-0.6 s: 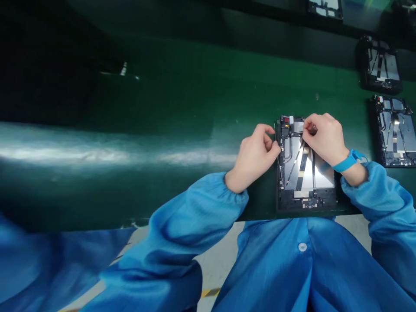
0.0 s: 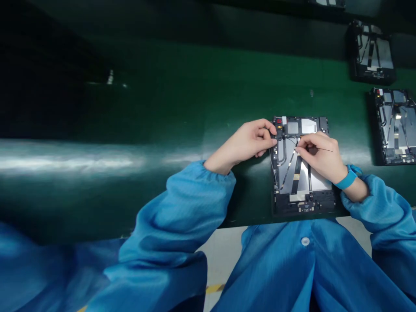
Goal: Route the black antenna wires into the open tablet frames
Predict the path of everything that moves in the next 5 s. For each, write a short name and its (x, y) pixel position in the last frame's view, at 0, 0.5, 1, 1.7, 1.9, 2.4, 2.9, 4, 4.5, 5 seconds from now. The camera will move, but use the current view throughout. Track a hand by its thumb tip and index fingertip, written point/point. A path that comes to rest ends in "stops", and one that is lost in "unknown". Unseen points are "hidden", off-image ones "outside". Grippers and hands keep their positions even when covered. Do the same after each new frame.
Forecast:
left hand: (278, 144)/(274, 136) (275, 143)/(272, 136) (274, 133)/(272, 139) (289, 148)/(289, 142) (291, 153)/(292, 153) (312, 136)/(311, 140) (317, 137)/(319, 138) (292, 114)/(293, 110) (268, 157)/(269, 156) (279, 178)/(274, 161)
right hand: (298, 147)/(298, 151) (300, 148)/(299, 153) (302, 150)/(303, 154) (317, 143)/(316, 145) (320, 140)/(326, 140) (323, 138)/(331, 137) (323, 134)/(337, 131) (322, 132)/(331, 123) (295, 146)/(298, 141) (289, 165)/(288, 172)

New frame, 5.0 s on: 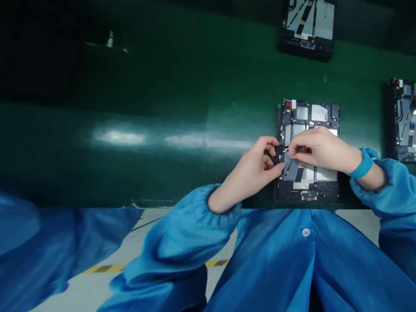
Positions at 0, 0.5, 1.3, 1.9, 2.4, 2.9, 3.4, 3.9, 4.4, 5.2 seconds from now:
open tablet frame: (309, 152) (308, 150) (309, 150) (307, 151) (309, 151) (310, 152) (297, 148) hidden hidden outside
open tablet frame: (309, 23) (309, 23) (309, 23) (309, 23) (309, 23) (309, 23) (309, 23) (309, 23) (304, 7) (298, 95)
left hand: (282, 165)/(279, 148) (282, 168)/(277, 150) (282, 152)/(272, 147) (277, 145)/(269, 136) (281, 133)/(268, 119) (290, 122)/(272, 117) (279, 132)/(274, 117) unknown
right hand: (294, 154)/(292, 160) (288, 147)/(286, 154) (283, 139)/(279, 146) (282, 128)/(275, 131) (288, 118)/(281, 115) (294, 114)/(285, 112) (302, 151)/(319, 116) (288, 145)/(281, 130) (279, 141)/(272, 132) (344, 105)/(350, 98)

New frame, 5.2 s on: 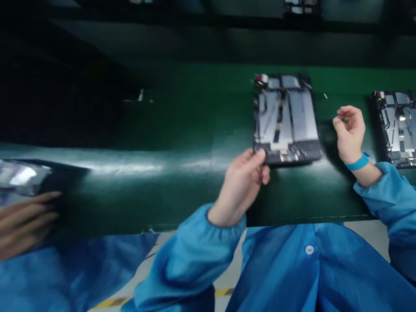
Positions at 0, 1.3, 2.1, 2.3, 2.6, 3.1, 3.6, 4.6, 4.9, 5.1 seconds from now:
open tablet frame: (285, 119) (303, 167) stops
left hand: (270, 146)/(265, 153) (258, 163)/(258, 163) (279, 150)/(272, 144) (279, 149)/(272, 145) (279, 148)/(272, 144) (279, 151)/(272, 145) (279, 152)/(271, 145) (276, 139)/(275, 145) (276, 136)/(275, 144) (288, 146)/(286, 148)
right hand: (333, 118)/(338, 111) (317, 135)/(312, 140) (308, 142)/(304, 144) (308, 144)/(304, 145) (307, 145)/(305, 145) (307, 145)/(304, 145) (306, 146)/(303, 147) (312, 149)/(303, 149) (321, 136)/(318, 130) (320, 137)/(311, 132)

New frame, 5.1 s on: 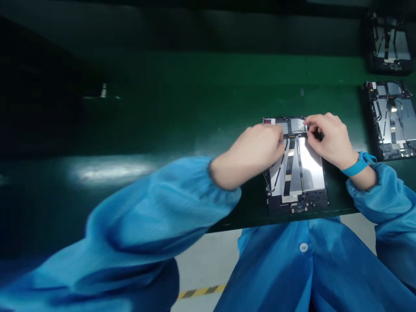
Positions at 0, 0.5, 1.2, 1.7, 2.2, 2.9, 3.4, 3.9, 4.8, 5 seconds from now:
left hand: (278, 142)/(277, 144) (282, 146)/(286, 144) (305, 134)/(304, 137) (314, 132)/(316, 134) (304, 129)/(307, 133) (270, 122)/(274, 114) (260, 159)/(266, 155) (254, 164)/(250, 136) (271, 173)/(261, 152) (270, 169)/(261, 152)
right hand: (312, 131)/(302, 126) (320, 140)/(319, 136) (323, 137)/(329, 135) (323, 130)/(332, 126) (313, 134)/(318, 126) (313, 133)/(319, 123) (316, 132)/(320, 122) (274, 174)/(272, 178) (269, 154)/(264, 161) (268, 153)/(263, 160)

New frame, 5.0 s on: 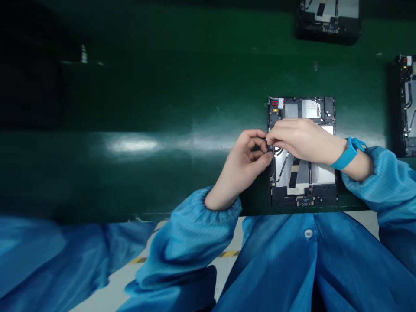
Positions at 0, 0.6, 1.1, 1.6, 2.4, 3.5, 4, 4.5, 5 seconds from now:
open tablet frame: (303, 153) (304, 153) (304, 152) (304, 153) (268, 146) (109, 80) (109, 80) hidden hidden
open tablet frame: (329, 13) (329, 13) (329, 13) (329, 13) (329, 13) outside (304, 98) (308, 160) (304, 164)
left hand: (275, 157)/(266, 138) (274, 150)/(267, 136) (271, 146)/(262, 130) (279, 127)/(261, 117) (257, 127)/(249, 100) (251, 8)/(227, 3) (281, 138)/(268, 140) (267, 160)/(266, 157) (278, 139)/(276, 134)
right hand: (273, 140)/(268, 147) (275, 128)/(269, 134) (277, 120)/(270, 124) (285, 118)/(275, 116) unknown

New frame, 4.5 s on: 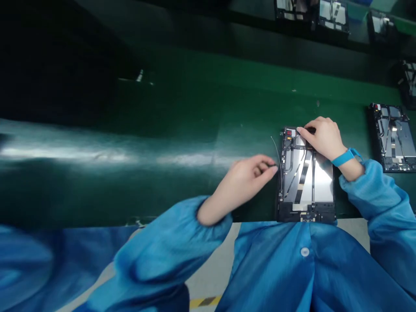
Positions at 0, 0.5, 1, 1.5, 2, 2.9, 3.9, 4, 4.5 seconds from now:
open tablet frame: (307, 174) (306, 174) (308, 171) (310, 173) (309, 173) (311, 173) (317, 170) (314, 170) (313, 171)
left hand: (276, 169)/(274, 168) (286, 153)/(284, 149) (286, 155)/(280, 149) (283, 145)/(280, 150) (285, 145)/(281, 149) (294, 162)/(294, 158) (309, 152)/(309, 154) (315, 152)/(314, 156) (317, 150)/(315, 154)
right hand: (299, 128)/(303, 132) (307, 150)/(304, 154) (304, 158)/(303, 162) (309, 157)/(307, 157) (313, 161)/(313, 162) (318, 156)/(313, 154) (327, 153)/(328, 148) (328, 154)/(329, 149) (329, 153)/(332, 150)

